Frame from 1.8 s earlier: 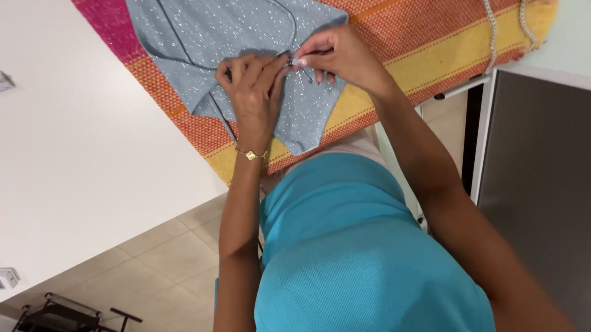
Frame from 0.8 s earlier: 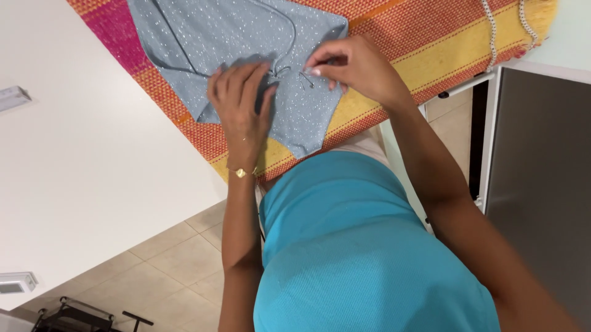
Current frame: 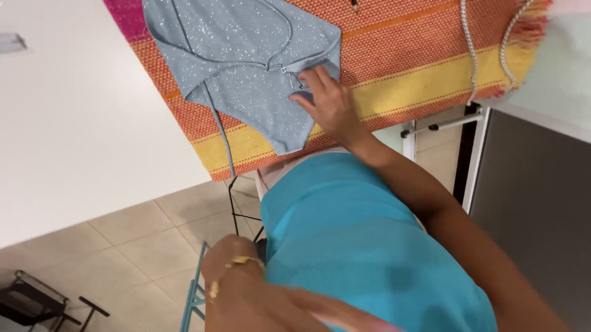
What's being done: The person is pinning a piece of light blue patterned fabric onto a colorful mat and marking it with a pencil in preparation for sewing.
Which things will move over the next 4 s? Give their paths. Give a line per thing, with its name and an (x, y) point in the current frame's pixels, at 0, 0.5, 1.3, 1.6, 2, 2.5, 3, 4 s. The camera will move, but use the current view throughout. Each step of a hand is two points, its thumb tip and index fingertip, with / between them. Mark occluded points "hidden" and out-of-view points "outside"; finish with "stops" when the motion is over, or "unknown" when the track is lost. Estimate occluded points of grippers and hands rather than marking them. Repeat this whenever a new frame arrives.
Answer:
light blue glittery swimsuit: (251, 55) (254, 63) (245, 48) (243, 54) (241, 49) stops
right hand: (289, 97)/(298, 79) (376, 60)/(379, 58) (291, 66)/(296, 56) (291, 84)/(295, 64) (295, 80)/(298, 73) (299, 82)/(305, 74) (298, 89)/(296, 74) (294, 84)/(298, 79)

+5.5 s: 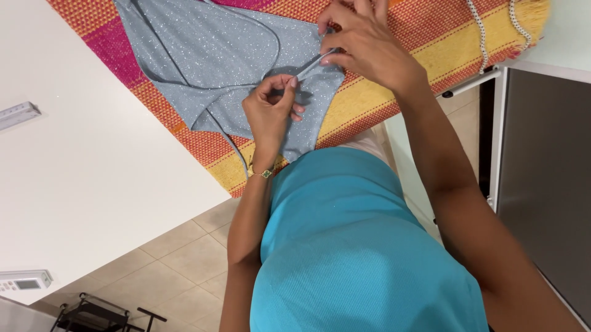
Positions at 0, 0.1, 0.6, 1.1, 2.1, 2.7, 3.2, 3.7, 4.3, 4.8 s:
right hand: (320, 65)/(327, 56) (321, 64)/(324, 52) (305, 98)/(329, 48) (293, 98)/(317, 45) (302, 92)/(316, 47) (292, 83)/(294, 76) (298, 77)/(294, 72) (297, 79)/(295, 74) (294, 76)/(295, 72) (294, 75)/(295, 72)

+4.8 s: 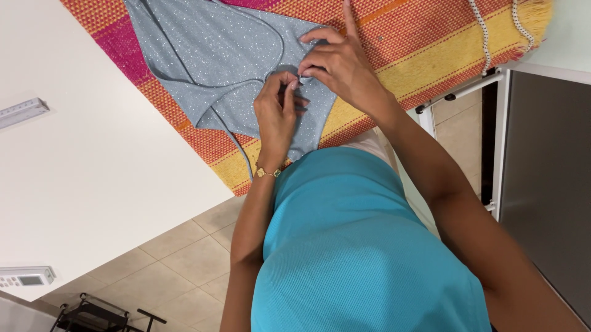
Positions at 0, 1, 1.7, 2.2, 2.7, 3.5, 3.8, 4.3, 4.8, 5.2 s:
left hand: (293, 81)/(297, 81) (304, 86)/(297, 72) (301, 86)/(301, 78) (298, 82)/(298, 78) stops

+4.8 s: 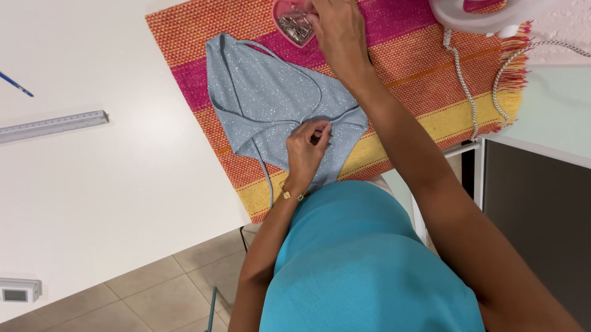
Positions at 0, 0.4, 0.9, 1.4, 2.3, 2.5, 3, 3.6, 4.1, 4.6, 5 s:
left hand: (330, 127)/(329, 123) (329, 126)/(329, 122) (330, 130)/(330, 126) (329, 132)/(328, 128) (330, 133)/(332, 128) (331, 134)/(333, 129) (334, 131)/(335, 127) (335, 132)/(335, 129) (338, 135)/(339, 131) stops
right hand: (310, 20)/(309, 7) (305, 14)/outside (339, 138)/(338, 132) (334, 140)/(334, 135) (334, 140)/(334, 136) (333, 139)/(333, 136) (332, 138)/(333, 134) (334, 139)/(333, 136) (333, 139)/(335, 138) stops

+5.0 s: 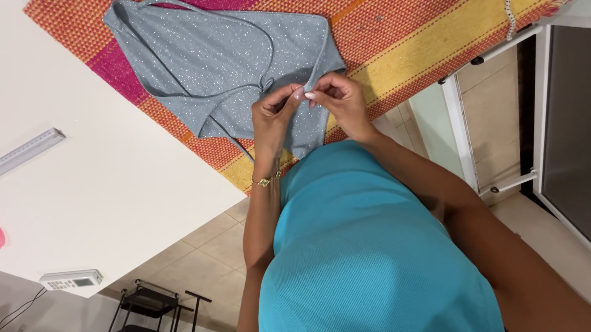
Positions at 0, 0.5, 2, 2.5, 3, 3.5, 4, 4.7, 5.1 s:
light blue glittery swimsuit: (235, 69) (235, 69) (230, 70) (229, 71) (229, 69) (235, 68) (230, 77) (233, 79) (229, 83)
left hand: (303, 91)/(303, 84) (309, 88)/(308, 82) (304, 92)/(300, 85) (293, 93)/(294, 88) (296, 96)/(296, 88) (255, 92)/(247, 79) (257, 103)/(248, 84) (245, 116)/(234, 102) (257, 113)/(238, 92)
right hand: (306, 94)/(309, 93) (306, 94)/(310, 92) (312, 85)/(311, 74) (305, 89)/(308, 82) (308, 86)/(307, 77) (282, 89)/(275, 75) (270, 94)/(260, 82) (274, 92)/(267, 81) (257, 105)/(253, 92)

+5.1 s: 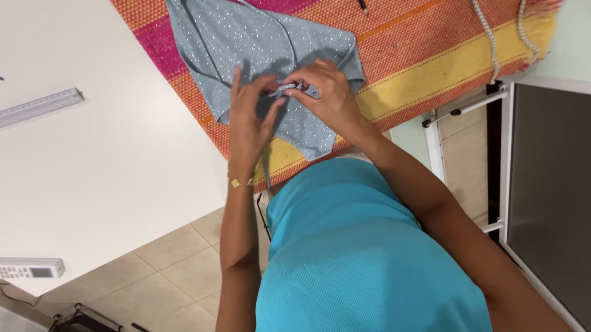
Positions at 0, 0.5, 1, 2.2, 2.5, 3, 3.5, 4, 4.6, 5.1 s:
light blue glittery swimsuit: (268, 69) (263, 73) (264, 73) (256, 68) (256, 66) (255, 64) (256, 65) (253, 65) stops
small metal safety pin: hidden (278, 95) (272, 92) hidden hidden (258, 75) (258, 80) (256, 80) (252, 82) (253, 85)
left hand: (289, 99)/(276, 77) (280, 100)/(272, 88) (269, 98)/(268, 88) (260, 90)/(260, 84) (263, 90)/(252, 75) (264, 81)/(252, 66) (262, 85)/(257, 77) (255, 84)/(250, 76) (252, 87)/(243, 80) (249, 89)/(240, 82)
right hand: (286, 96)/(286, 82) (280, 96)/(281, 86) (276, 90)/(279, 87) (269, 81)/(260, 73) (268, 75)/(263, 71) (269, 71)/(261, 72) (264, 73)/(263, 71) (256, 81)/(258, 72) (254, 84)/(258, 78) (254, 85)/(256, 79)

